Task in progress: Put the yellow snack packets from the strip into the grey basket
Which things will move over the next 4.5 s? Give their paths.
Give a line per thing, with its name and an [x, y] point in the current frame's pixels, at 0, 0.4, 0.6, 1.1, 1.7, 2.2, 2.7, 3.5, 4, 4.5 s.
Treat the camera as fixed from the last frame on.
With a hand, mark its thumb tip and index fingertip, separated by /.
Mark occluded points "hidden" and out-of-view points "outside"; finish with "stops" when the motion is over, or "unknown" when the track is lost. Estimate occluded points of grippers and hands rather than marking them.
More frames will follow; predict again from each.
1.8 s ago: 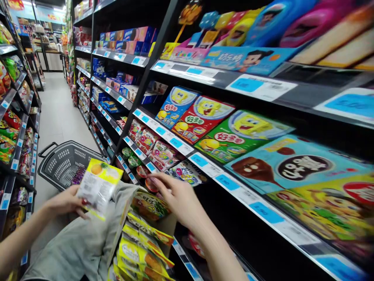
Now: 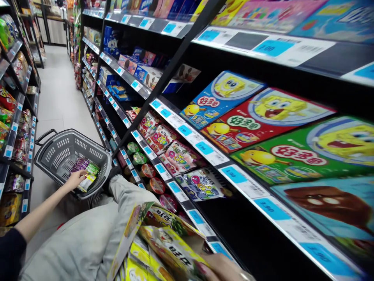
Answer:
yellow snack packet: hidden [165, 266] [156, 276] hidden [153, 246] [91, 165] [87, 181] [89, 193] stops
yellow snack packet: hidden hidden hidden hidden hidden [160, 226] [160, 226] [151, 226] [165, 242] outside
cardboard display box of yellow snack packets: [158, 258] [158, 258] [158, 258] [158, 258] [158, 258] outside outside outside stops
left hand: [89, 176]/[89, 174] [103, 279]/[132, 223] outside/[133, 247] outside outside/[162, 277] [88, 172]/[87, 170] [93, 182]/[91, 180] [114, 240]/[125, 237] [113, 236]/[123, 235] outside

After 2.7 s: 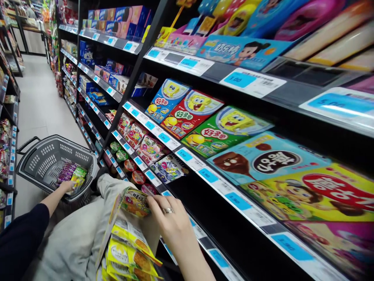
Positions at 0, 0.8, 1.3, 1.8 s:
yellow snack packet: [135, 203] [128, 205] [137, 213] [149, 267]
cardboard display box of yellow snack packets: [131, 242] [132, 279] stops
left hand: [81, 185]/[79, 183] [98, 223]/[108, 219] [97, 219]/[105, 217] [132, 252]/[156, 257]
right hand: [155, 203]/[145, 197] [139, 198]/[129, 189] [147, 200]/[142, 204] [207, 247]/[202, 258]

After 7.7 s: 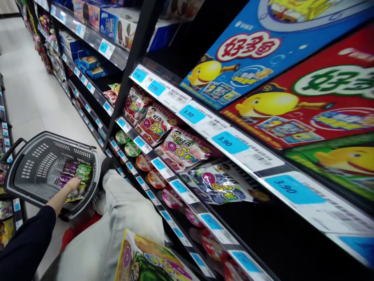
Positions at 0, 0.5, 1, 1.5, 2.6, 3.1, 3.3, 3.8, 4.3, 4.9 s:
yellow snack packet: [79, 187] [65, 175] hidden outside hidden hidden outside hidden hidden hidden
yellow snack packet: hidden hidden hidden hidden [66, 205] [77, 244] [87, 279] hidden hidden hidden
left hand: [80, 187]/[79, 185] [55, 183]/[59, 179] unknown

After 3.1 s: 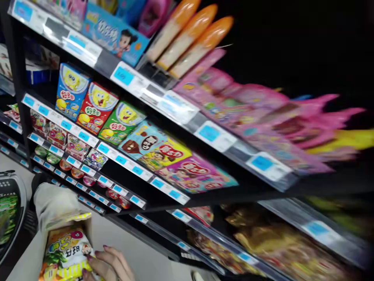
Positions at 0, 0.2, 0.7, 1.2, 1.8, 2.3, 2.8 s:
yellow snack packet: [2, 267] [16, 273] outside [72, 267] hidden hidden hidden

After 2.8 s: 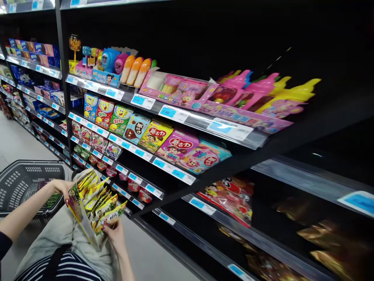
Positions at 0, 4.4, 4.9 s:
cardboard display box of yellow snack packets: [95, 206] [17, 164] [18, 169]
right hand: [102, 224]/[109, 206] [33, 144]/[26, 153] [30, 157]/[28, 160]

